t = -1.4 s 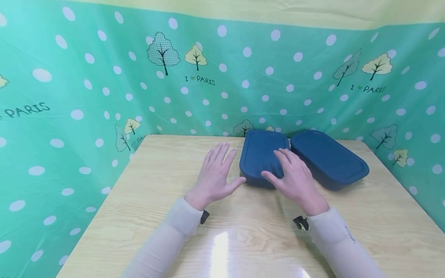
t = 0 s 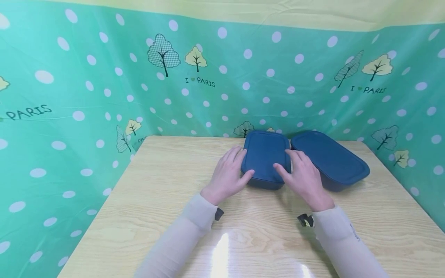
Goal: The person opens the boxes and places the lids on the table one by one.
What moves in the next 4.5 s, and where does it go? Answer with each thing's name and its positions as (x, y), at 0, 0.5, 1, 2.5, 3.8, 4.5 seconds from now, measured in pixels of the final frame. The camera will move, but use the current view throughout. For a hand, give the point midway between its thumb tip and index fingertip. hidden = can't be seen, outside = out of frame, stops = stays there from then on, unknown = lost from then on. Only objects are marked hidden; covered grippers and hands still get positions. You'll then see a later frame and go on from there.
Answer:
right hand: (279, 158) (282, 158) (285, 158) (285, 162) stops

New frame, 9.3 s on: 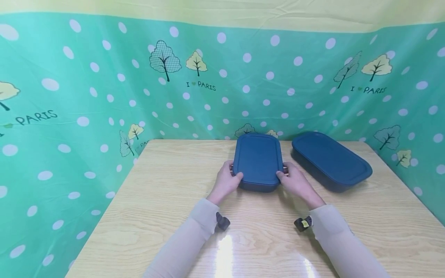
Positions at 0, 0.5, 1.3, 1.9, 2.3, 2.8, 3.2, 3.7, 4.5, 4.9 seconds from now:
dark blue rectangular box: (257, 171) (257, 171) (253, 171) (251, 171) (251, 171) (249, 171) (248, 171) (247, 171) stops
dark blue box lid: (258, 158) (257, 158) (254, 158) (252, 158) (252, 158) (250, 158) (248, 158) (247, 158) (244, 158) (243, 158)
right hand: (280, 167) (279, 167) (274, 167) (272, 167) (272, 167) (270, 167) (269, 167) (268, 167) (265, 166) (263, 166)

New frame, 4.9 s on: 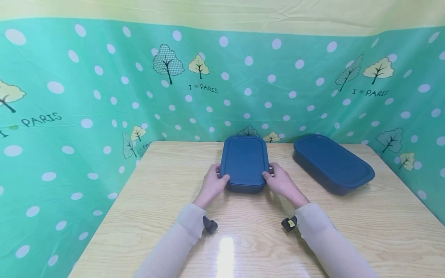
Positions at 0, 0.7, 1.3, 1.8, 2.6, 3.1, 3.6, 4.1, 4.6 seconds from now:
dark blue rectangular box: (245, 172) (242, 172) (241, 172) (240, 171) (238, 172) (236, 172) stops
dark blue box lid: (245, 160) (242, 159) (241, 159) (240, 159) (238, 159) (236, 159) stops

